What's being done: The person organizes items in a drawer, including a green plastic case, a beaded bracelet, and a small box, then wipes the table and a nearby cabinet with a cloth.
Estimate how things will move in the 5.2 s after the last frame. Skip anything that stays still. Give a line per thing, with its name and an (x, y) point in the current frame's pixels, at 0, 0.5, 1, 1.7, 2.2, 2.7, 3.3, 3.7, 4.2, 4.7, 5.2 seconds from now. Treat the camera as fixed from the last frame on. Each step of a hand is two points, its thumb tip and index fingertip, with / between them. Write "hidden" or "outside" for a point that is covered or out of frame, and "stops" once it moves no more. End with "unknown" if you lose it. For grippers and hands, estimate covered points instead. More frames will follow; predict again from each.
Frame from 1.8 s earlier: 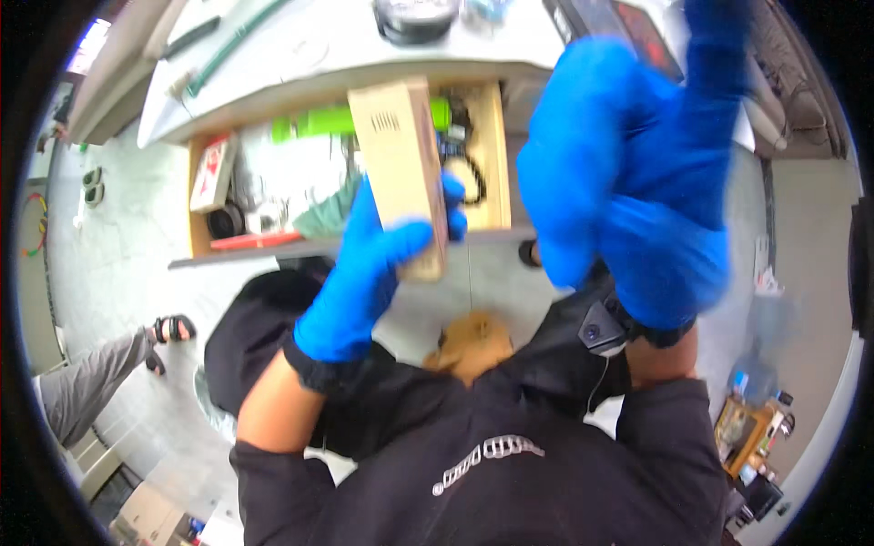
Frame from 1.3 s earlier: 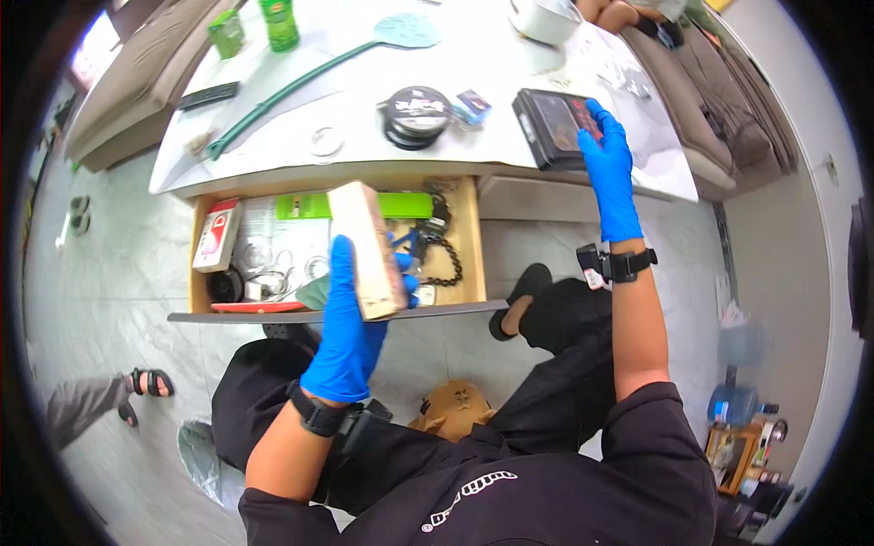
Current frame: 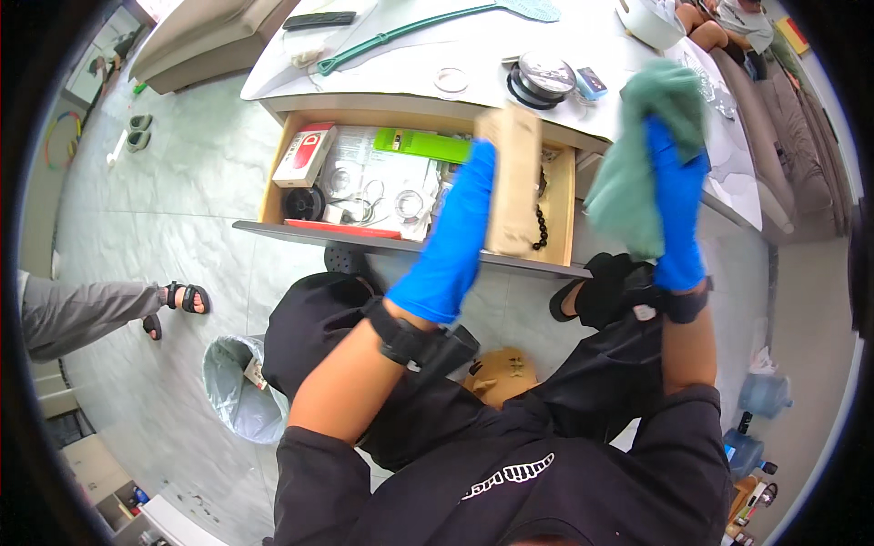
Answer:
tan cardboard box with bamboo print: (512, 180) (557, 240) (567, 235) (532, 200) (547, 212) (523, 205) (504, 183) (512, 187) (548, 205) (529, 217) (563, 211)
green cloth: (642, 157) (586, 175) (633, 150) (572, 178) (588, 162) (596, 159) (500, 237) (593, 169) (589, 185) (617, 221) (618, 202)
left hand: (480, 146)/(510, 154) (547, 186)/(564, 203) (550, 182)/(567, 208) (502, 158)/(534, 177) (527, 173)/(541, 179) (489, 150)/(537, 167) (450, 146)/(516, 157) (537, 195)/(508, 162) (573, 237)/(548, 174) (526, 172)/(542, 180) (526, 147)/(564, 160)
right hand: (637, 130)/(645, 97) (571, 199)/(589, 149) (638, 149)/(643, 127) (553, 191)/(576, 153) (561, 168)/(578, 138) (570, 166)/(588, 128) (523, 242)/(510, 203) (587, 141)/(588, 115) (585, 197)/(580, 158) (628, 192)/(624, 169) (621, 209)/(617, 161)

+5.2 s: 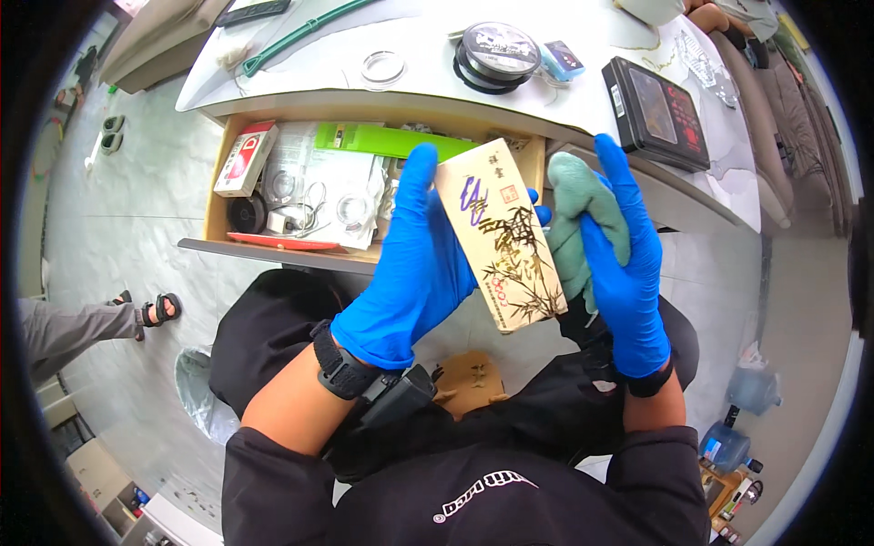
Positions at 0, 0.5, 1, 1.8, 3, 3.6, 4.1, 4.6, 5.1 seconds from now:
tan cardboard box with bamboo print: (500, 235) (516, 273) (519, 287) (520, 292) (482, 273) (454, 249) (477, 212) (523, 260) (517, 274)
green cloth: (580, 218) (563, 271) (580, 268) (568, 280) (507, 319) (499, 297) (571, 296) (566, 320) (564, 312)
left hand: (442, 153)/(508, 161) (487, 164)/(558, 199) (490, 179)/(556, 221) (465, 176)/(559, 216) (425, 199)/(526, 228) (398, 175)/(491, 191) (519, 258)/(475, 157) (529, 318)/(537, 201) (512, 325)/(538, 221)
right hand: (585, 225)/(581, 163) (532, 284)/(541, 255) (546, 272)/(547, 242) (551, 273)/(548, 241) (500, 304)/(502, 268) (491, 282)/(491, 253) (568, 239)/(551, 226) (545, 277)/(526, 241) (530, 295)/(521, 267)

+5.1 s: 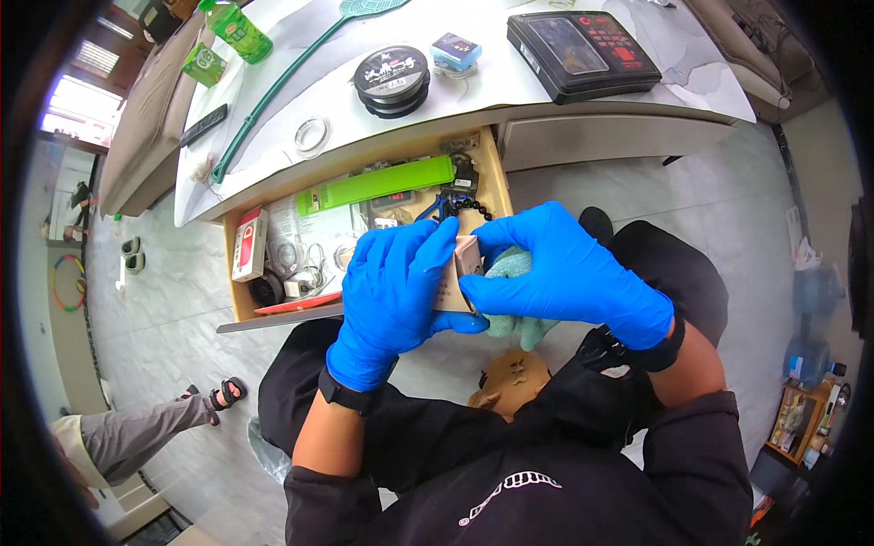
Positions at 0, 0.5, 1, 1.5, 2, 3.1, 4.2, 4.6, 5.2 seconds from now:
tan cardboard box with bamboo print: (459, 273) (457, 286) (451, 278) (465, 294) (451, 316) (408, 193) (402, 221) (400, 229) (401, 244)
green cloth: (516, 293) (508, 308) (511, 287) (522, 309) (499, 321) (476, 188) (277, 194) (158, 257) (153, 270)
left hand: (484, 319)/(456, 218) (484, 335)/(458, 235) (467, 314)/(445, 221) (465, 316)/(462, 246) (457, 275)/(475, 262) (176, 200)/(203, 166) (244, 195)/(261, 156) (122, 278)/(131, 240) (124, 289)/(130, 250)
right hand: (461, 291)/(466, 264) (451, 304)/(470, 278) (469, 306)/(475, 266) (486, 309)/(485, 281) (489, 363)/(473, 266) (458, 226)/(456, 160) (127, 144)/(184, 131) (433, 229)/(412, 202) (383, 151)/(369, 112)

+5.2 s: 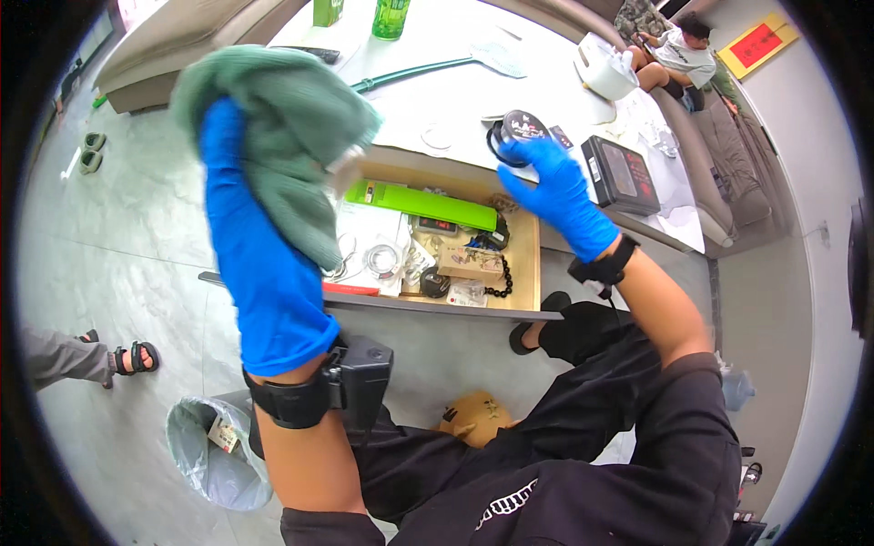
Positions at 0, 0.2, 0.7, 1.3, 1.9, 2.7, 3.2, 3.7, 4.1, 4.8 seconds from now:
green cloth: (287, 136) (441, 170) (514, 304) (442, 233) (405, 242) (521, 281) (513, 337) (527, 404) (524, 409) (521, 410)
fishing line spool with black label: (522, 132) (528, 132) (583, 73) (490, 95) (379, 123) (509, 191) (520, 260) (540, 231) (503, 272) hidden
fishing line spool with blue label: (504, 146) (504, 146) (504, 146) (504, 146) (512, 141) (558, 204) (555, 262) (562, 227) (521, 279) (499, 286)
left hand: (225, 122)/(262, 89) (439, 192)/(427, 165) (520, 271)/(512, 226) (469, 206)/(419, 131) (383, 166)/(365, 151) (532, 226)/(514, 207) (533, 280)/(519, 273) (560, 366)/(546, 355) (555, 368)/(541, 366) (550, 369)/(537, 368)
right hand: (500, 185)/(505, 152) (519, 152)/(539, 99) (578, 105)/(607, 36) (465, 174)/(539, 23) (501, 147)/(527, 108) (535, 247)/(543, 149) (545, 293)/(532, 216) (547, 255)/(546, 205) (501, 271)/(496, 265) (512, 304)/(477, 274)

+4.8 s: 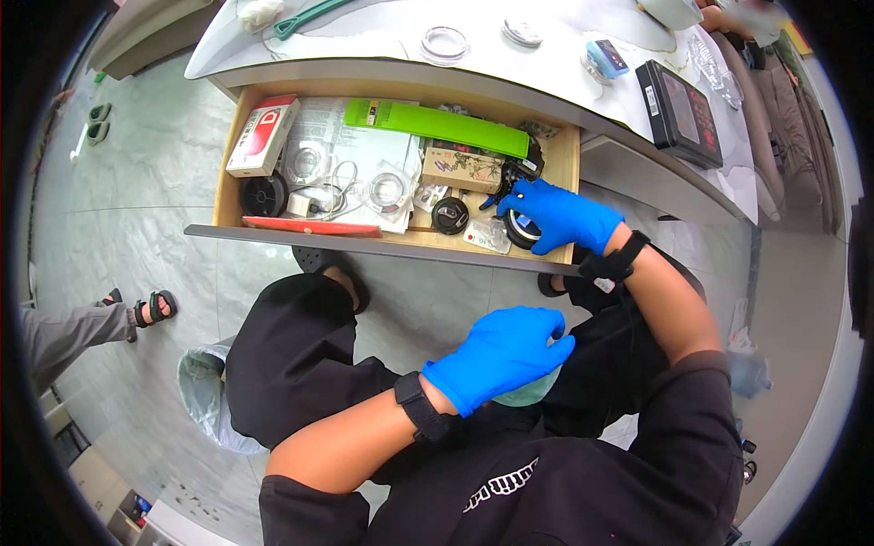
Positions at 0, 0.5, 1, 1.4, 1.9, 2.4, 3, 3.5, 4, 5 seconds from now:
green cloth: (529, 386) (529, 389) (539, 383) (538, 385) (545, 394) (550, 395) (546, 384) (547, 386) (548, 393) (541, 376)
small blue plastic box: (606, 57) (606, 57) (606, 58) (593, 62) (475, 223) (479, 233) stops
small clear spool with printed label: (522, 33) (522, 33) (522, 33) (522, 33) (522, 33) (522, 33) (506, 21) (443, 33) (470, 90) (529, 185)
small white ring spool: (444, 42) (444, 42) (444, 42) (444, 42) (444, 42) (444, 42) (444, 42) (444, 42) (456, 101) hidden
left hand: (570, 344)/(556, 336) (570, 345)/(555, 338) (583, 339)/(566, 327) (585, 342)/(568, 332) (592, 351)/(569, 346) (599, 351)/(578, 342) (592, 340)/(573, 333) (595, 344)/(575, 334) (595, 348)/(576, 336) (592, 338)/(575, 319)
right hand: (538, 247)/(499, 209) (540, 223)/(520, 190) (598, 86)/(612, 51) (582, 85)/(578, 52) (481, 236)/(452, 211) (481, 216)/(462, 197) (499, 40)/(487, 6) (447, 63)/(421, 17) (485, 127)/(435, 73) (632, 153)/(636, 129)

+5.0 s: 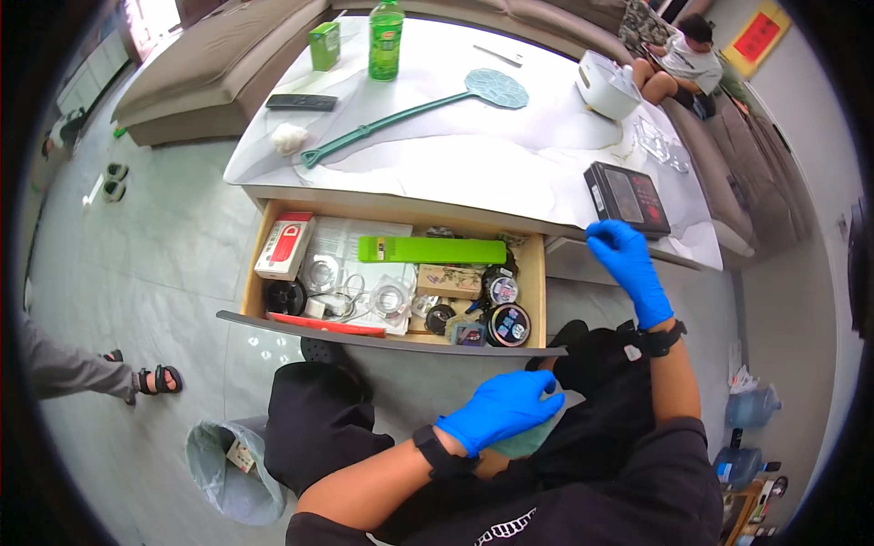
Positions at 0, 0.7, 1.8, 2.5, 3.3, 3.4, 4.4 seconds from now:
green cloth: (526, 437) (530, 413) (492, 392) (473, 410) (503, 455) (508, 451) (530, 443)
black plastic case with red print: (627, 199) (627, 203) (538, 307) (468, 272) (472, 280) stops
red envelope pack: (325, 325) (325, 325) (325, 325) (325, 325) (325, 325) (325, 325) (383, 256)
left hand: (563, 399)/(550, 389) (562, 378)/(554, 374) (494, 327)/(495, 328) (460, 360)/(464, 367) (517, 405)/(524, 405) (531, 407)/(534, 406) (561, 396)/(553, 399)
right hand: (584, 248)/(586, 227) (611, 243)/(620, 197) (567, 320)/(583, 272) (512, 260)/(508, 257) (442, 329)/(431, 320) (409, 326)/(399, 318) (451, 255)/(440, 240)

